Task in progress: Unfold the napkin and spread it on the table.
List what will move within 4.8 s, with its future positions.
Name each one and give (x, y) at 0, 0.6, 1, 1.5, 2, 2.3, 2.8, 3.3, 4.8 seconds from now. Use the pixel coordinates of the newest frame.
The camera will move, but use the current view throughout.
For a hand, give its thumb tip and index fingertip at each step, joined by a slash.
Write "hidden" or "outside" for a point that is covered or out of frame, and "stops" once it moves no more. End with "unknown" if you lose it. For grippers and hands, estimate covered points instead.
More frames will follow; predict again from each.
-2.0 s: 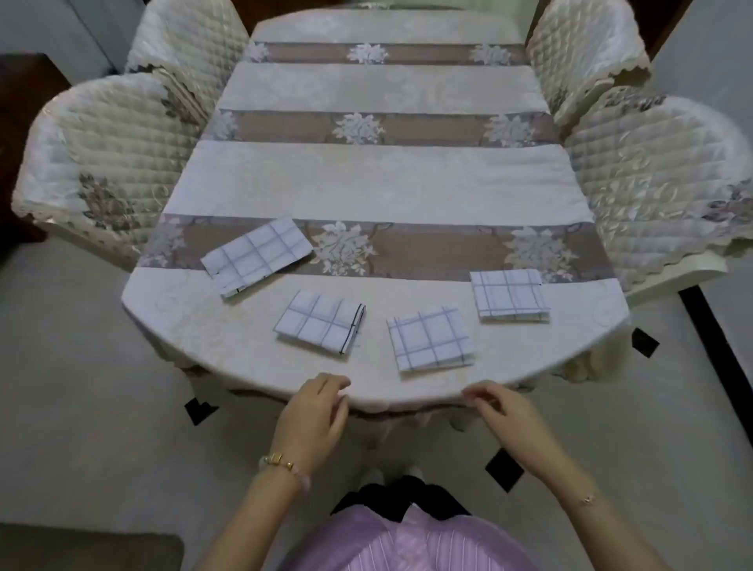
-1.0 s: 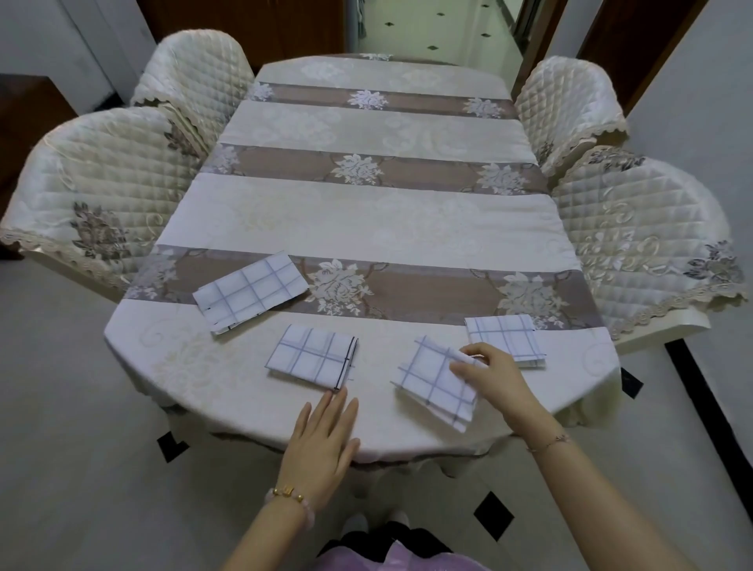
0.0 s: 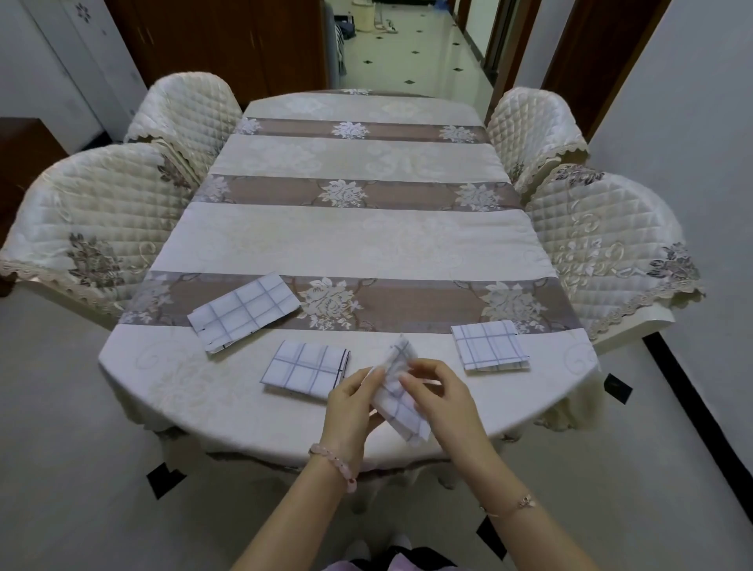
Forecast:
white checked napkin: (400, 391) (402, 386) (406, 397) (401, 403) (399, 386) (418, 386) (410, 417) (393, 408) (385, 373)
left hand: (384, 369)/(400, 372) (399, 385)/(409, 392) (384, 377)/(391, 385) (352, 359)/(352, 363) (456, 434)/(440, 387) (414, 381)/(419, 396) (355, 340)/(351, 352) (321, 349)/(323, 363) (284, 295)/(289, 311)
right hand: (403, 373)/(406, 363) (410, 380)/(408, 384) (414, 377)/(406, 377) (439, 363)/(436, 372) (449, 368)/(435, 368) (431, 379)/(419, 371) (459, 360)/(459, 367) (457, 424)/(446, 418) (500, 333)/(493, 337)

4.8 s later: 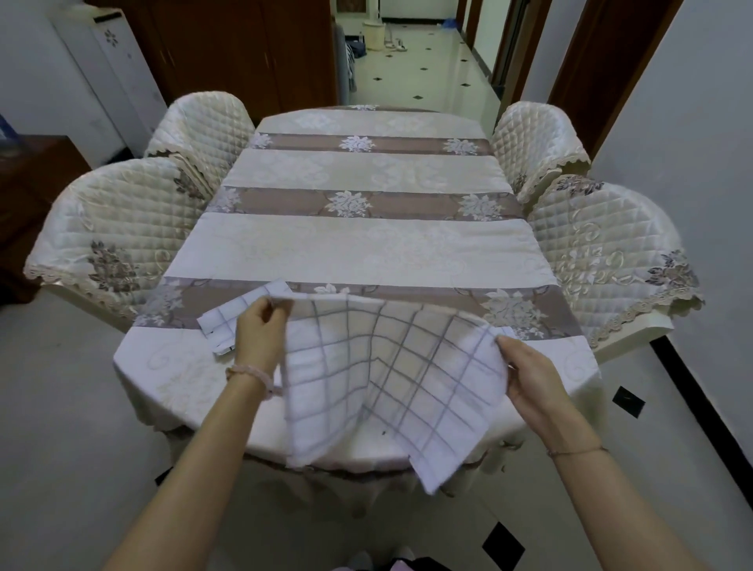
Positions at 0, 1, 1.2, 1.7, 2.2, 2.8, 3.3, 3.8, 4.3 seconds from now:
white checked napkin: (382, 374) (394, 395) (386, 399) (414, 392) (384, 349) (380, 386) (380, 421) (356, 441) outside
left hand: (287, 298)/(291, 314) (300, 453)/(297, 449) (306, 443)/(303, 448) (343, 389)/(346, 384) (240, 302)/(248, 307) (261, 299)/(256, 305) (256, 388)/(250, 373) (176, 478)/(156, 464) outside
right hand: (495, 338)/(488, 340) (479, 327)/(488, 319) (428, 355)/(429, 338) (358, 388)/(358, 394) (503, 303)/(493, 307) (487, 304)/(491, 324) (505, 372)/(514, 360) (461, 363)/(459, 362) (243, 402)/(243, 406)

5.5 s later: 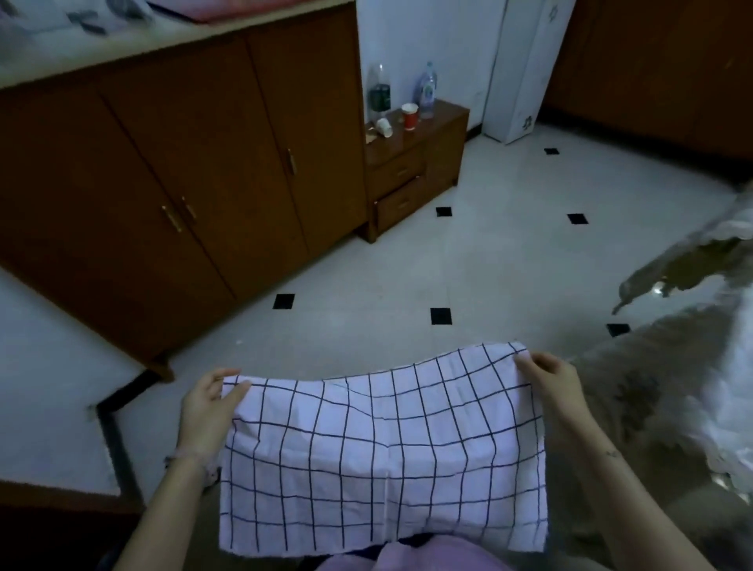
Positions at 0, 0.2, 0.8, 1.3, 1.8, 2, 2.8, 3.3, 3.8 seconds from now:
white checked napkin: (384, 453) (401, 339) (495, 203) (646, 146) outside outside outside outside outside
left hand: (246, 382)/(241, 367) (294, 275)/(292, 264) (461, 140)/(464, 134) (619, 93)/(627, 85) outside outside outside outside outside
right hand: (515, 357)/(509, 372) (539, 285)/(531, 294) (638, 217)/(628, 218) outside outside outside outside outside outside

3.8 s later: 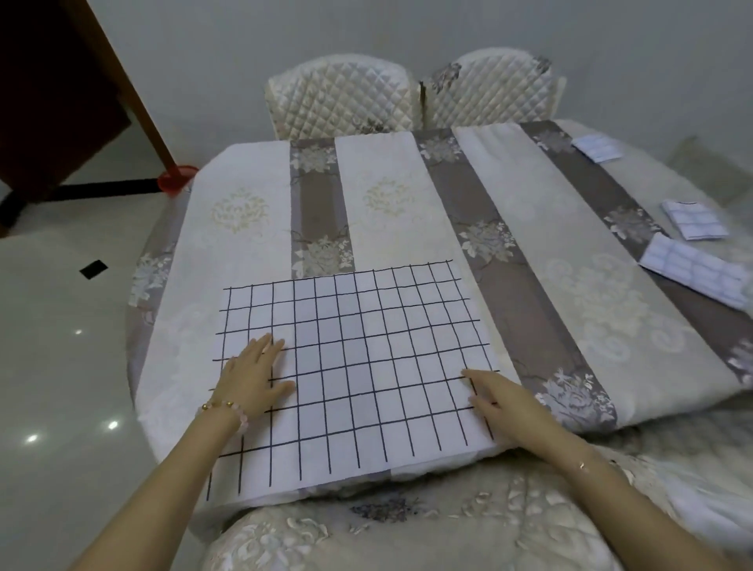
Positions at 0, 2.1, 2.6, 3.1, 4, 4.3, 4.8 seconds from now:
white checked napkin: (694, 220) (694, 220) (694, 220) (694, 220) (694, 220) (694, 218) (710, 191)
left hand: (293, 378)/(279, 338) outside outside (739, 291)/(750, 288) outside outside/(735, 263) outside/(731, 257)
right hand: (470, 393)/(461, 367) outside outside outside (687, 172)/(689, 179) (679, 210)/(657, 213) (686, 190)/(686, 189)

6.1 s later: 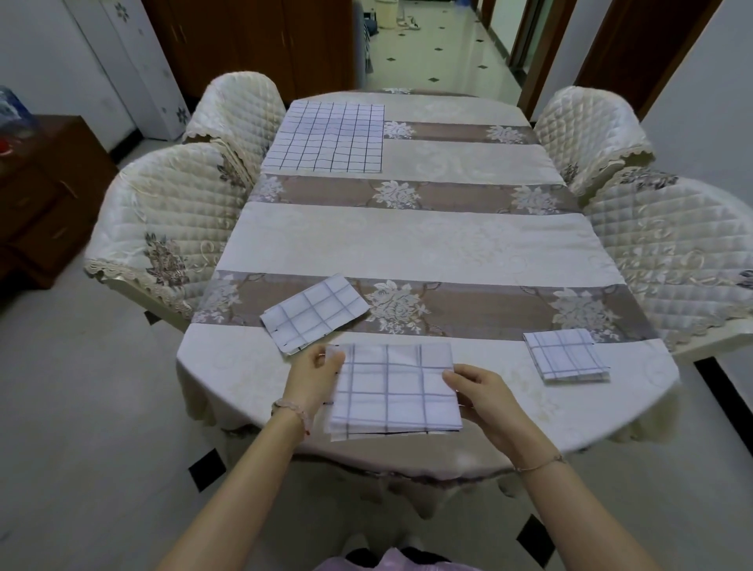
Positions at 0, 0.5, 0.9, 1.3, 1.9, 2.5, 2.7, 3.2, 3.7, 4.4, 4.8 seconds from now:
white checked napkin: (394, 389) (399, 373) (412, 379) (402, 382) (396, 411) (425, 388) (437, 377) (415, 372) (412, 365) (431, 378) (442, 376)
left hand: (341, 352)/(342, 355) (445, 403)/(426, 372) (418, 363)/(427, 381) (350, 330)/(341, 349) (324, 352)/(330, 366) (376, 420)/(371, 424) (395, 404)/(396, 404) (327, 350)/(324, 356) (312, 295)/(313, 306) (335, 415)/(333, 402) (367, 396)/(362, 391)
right hand: (442, 373)/(430, 374) (435, 375)/(416, 375) (426, 363)/(416, 354) (461, 360)/(454, 363) (457, 413)/(451, 400) (480, 389)/(496, 357) (399, 416)/(404, 378) (483, 347)/(487, 374) (500, 311)/(524, 331) (510, 333)/(531, 313) (380, 422)/(384, 390)

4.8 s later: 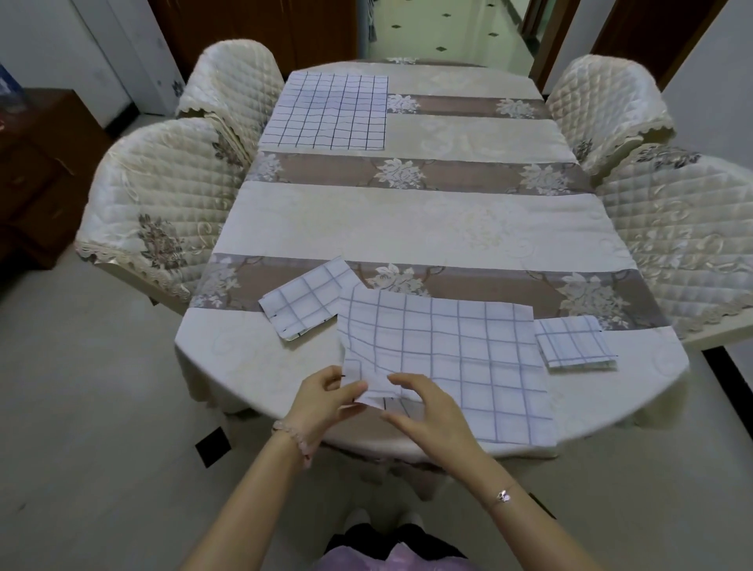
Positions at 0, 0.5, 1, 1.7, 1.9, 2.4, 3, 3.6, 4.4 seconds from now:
white checked napkin: (445, 363) (421, 359) (399, 308) (399, 347) (402, 360) (445, 403) outside outside outside
left hand: (367, 384)/(362, 378) (308, 327)/(304, 331) (269, 230)/(271, 240) (274, 302)/(269, 296) (268, 350)/(261, 340) (328, 326)/(329, 337) (658, 484)/(632, 489) outside outside
right hand: (381, 410)/(385, 378) (479, 316)/(477, 332) (527, 252)/(544, 268) (532, 305)/(534, 302) (519, 325)/(522, 316) (633, 433)/(633, 422) outside outside outside

